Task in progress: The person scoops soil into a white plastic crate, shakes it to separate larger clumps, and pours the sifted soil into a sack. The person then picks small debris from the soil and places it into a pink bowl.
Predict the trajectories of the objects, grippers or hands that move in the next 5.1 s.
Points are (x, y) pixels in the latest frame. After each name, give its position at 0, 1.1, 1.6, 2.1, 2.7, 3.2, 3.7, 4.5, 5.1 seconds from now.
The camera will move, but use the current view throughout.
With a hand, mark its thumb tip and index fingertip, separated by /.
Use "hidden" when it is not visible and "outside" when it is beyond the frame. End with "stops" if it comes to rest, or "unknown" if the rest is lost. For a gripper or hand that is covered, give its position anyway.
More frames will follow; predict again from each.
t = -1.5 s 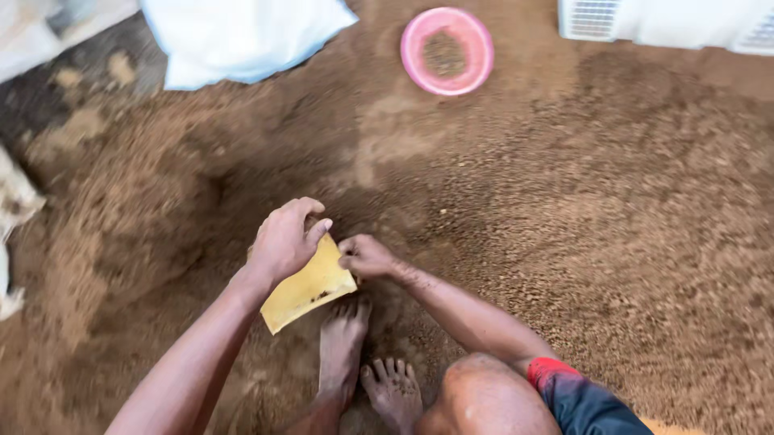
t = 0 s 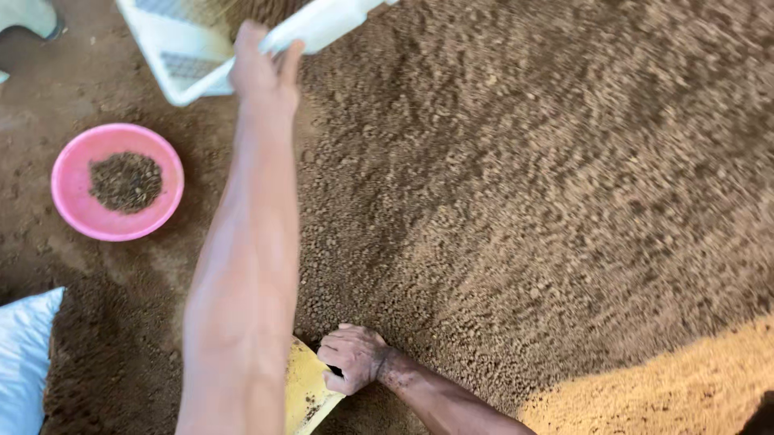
yellow plastic scoop: (307, 389) hidden (616, 193) (557, 374) outside (323, 412) outside outside outside
white perforated plastic crate: (230, 30) hidden outside (541, 353) (537, 315) stops
left hand: (248, 2)/(263, 20) outside outside outside outside outside outside outside outside
right hand: (325, 377)/(331, 361) (324, 297)/(311, 278) (652, 234)/(680, 205) (600, 400)/(571, 368) outside/(255, 412) (339, 424)/(342, 386) outside/(230, 418) outside outside/(403, 429)

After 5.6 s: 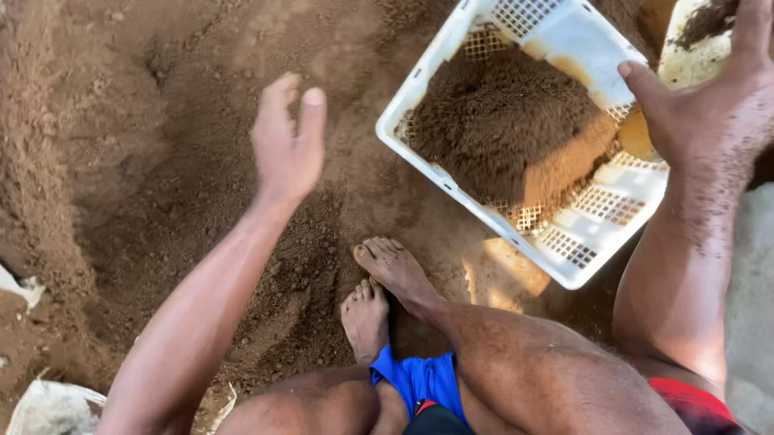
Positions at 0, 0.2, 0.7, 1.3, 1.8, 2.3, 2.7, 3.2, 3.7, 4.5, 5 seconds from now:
yellow plastic scoop: (683, 73) (468, 40) (266, 12) (217, 55) (217, 152) (258, 164) (405, 85) (638, 87) (346, 85) (297, 187) (276, 249)
left hand: (312, 93)/(292, 73) (147, 154)/(138, 141) outside (62, 265)/(89, 251) (138, 235)/(171, 244) (156, 192)/(161, 180) (257, 62)/(242, 29) (422, 63)/(403, 32) (147, 214)/(138, 195) (216, 363)/(190, 363) (225, 301)/(199, 299)
right hand: (624, 77)/(720, 2) (463, 48)/outside outside (208, 44)/outside (191, 147)/(189, 130) (254, 132)/(231, 113) (450, 64)/(432, 27) (614, 116)/(717, 29) (356, 86)/(344, 9) (284, 192)/(271, 147) (268, 242)/(255, 206)

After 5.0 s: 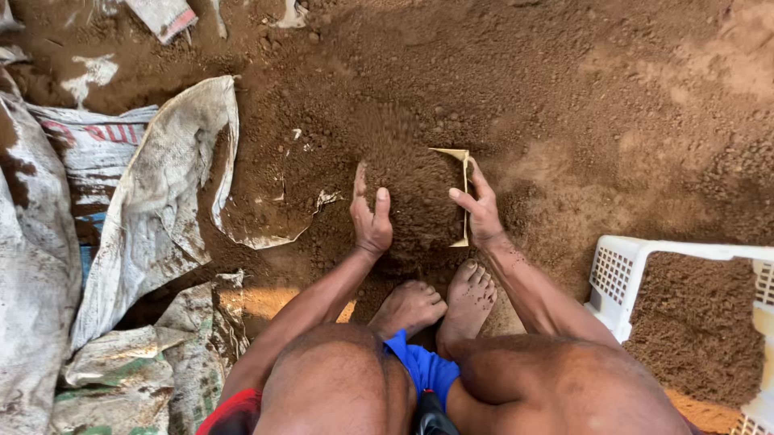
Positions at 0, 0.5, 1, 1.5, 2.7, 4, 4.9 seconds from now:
yellow plastic scoop: (441, 197) (595, 233) outside (585, 217) (357, 294) (431, 150) (578, 144)
left hand: (384, 188)/(360, 159) (626, 221)/(615, 151) (720, 280)/(719, 232) (399, 187)/(397, 154) (273, 224)/(271, 205) (320, 196)/(319, 171) (350, 164)/(336, 141)
right hand: (451, 191)/(466, 154) (658, 267)/(670, 227) outside (604, 229)/(676, 206) (390, 326)/(370, 262) (427, 215)/(449, 160) (587, 202)/(599, 139)

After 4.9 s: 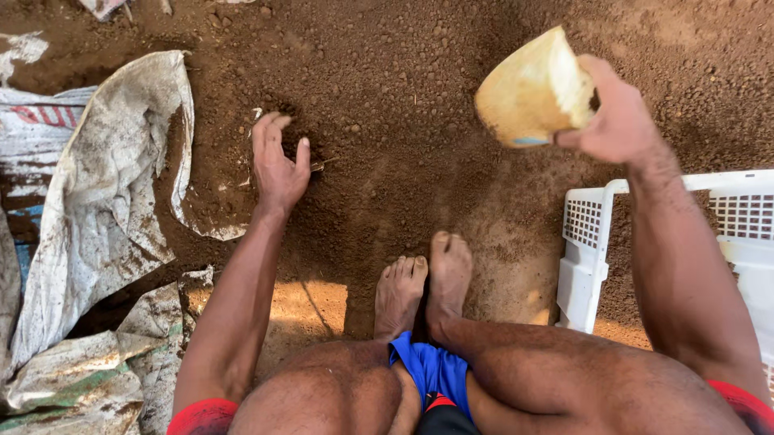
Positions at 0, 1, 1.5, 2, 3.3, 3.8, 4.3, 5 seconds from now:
left hand: (306, 135)/(288, 110) (328, 118)/(310, 102) (334, 115)/(317, 98) (344, 90)/(330, 73) (449, 65)/(451, 42) (405, 52)/(406, 35) (375, 66)/(365, 40) (401, 112)/(401, 70)
right hand: (548, 144)/(551, 80) (410, 78)/(410, 72) (406, 73)/(405, 74) (365, 6)/outside (664, 32)/outside (515, 150)/(530, 114) (519, 64)/(529, 36) (530, 55)/(525, 58)

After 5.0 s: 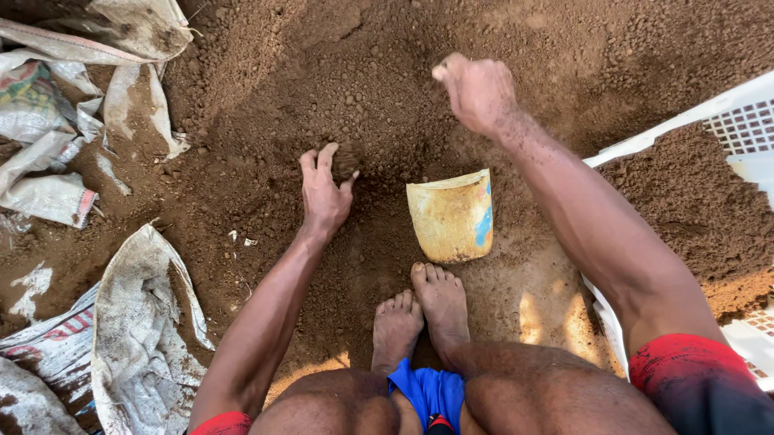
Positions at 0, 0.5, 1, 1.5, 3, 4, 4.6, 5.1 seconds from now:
yellow plastic scoop: (451, 217) (451, 217) (451, 217) (451, 217) (473, 143) (356, 114) (427, 129) outside
left hand: (350, 173)/(333, 138) (320, 136)/(321, 140) (345, 147)/(350, 129) (378, 131)/(375, 126) (354, 152)/(354, 151) (289, 157)/(269, 138) (377, 126)/(352, 87) (644, 265)/(657, 188)
right hand: (440, 74)/(439, 75) (392, 143)/(388, 156) (424, 137)/(424, 124) outside (504, 141)/(522, 93) (342, 89)/(335, 53) (452, 104)/(451, 64) outside

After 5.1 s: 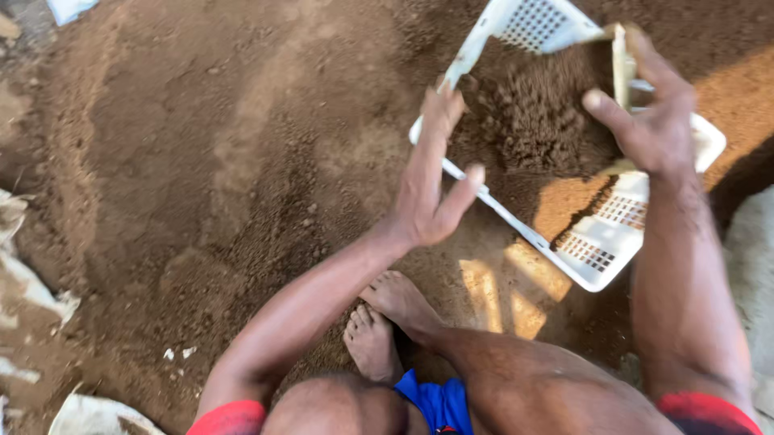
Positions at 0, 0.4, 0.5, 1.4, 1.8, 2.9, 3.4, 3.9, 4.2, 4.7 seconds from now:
yellow plastic scoop: (599, 103) (617, 99) (599, 101) (477, 262) stops
left hand: (465, 181)/(444, 115) (356, 286)/(359, 246) (317, 234)/(314, 205) (220, 120)/(192, 94) (302, 228)/(290, 210) (309, 193)/(295, 172) (333, 223)/(327, 187) (333, 223)/(327, 189) (338, 175)/(325, 140) (322, 101)/(308, 66)
right hand: (581, 102)/(620, 44) (613, 107)/(609, 107) (602, 111)/(611, 108) (370, 209)/(373, 207) (346, 192)/(348, 188) (325, 157)/(320, 159) (280, 83)/(266, 81) (292, 99)/(290, 102) (289, 49)/(288, 46) outside

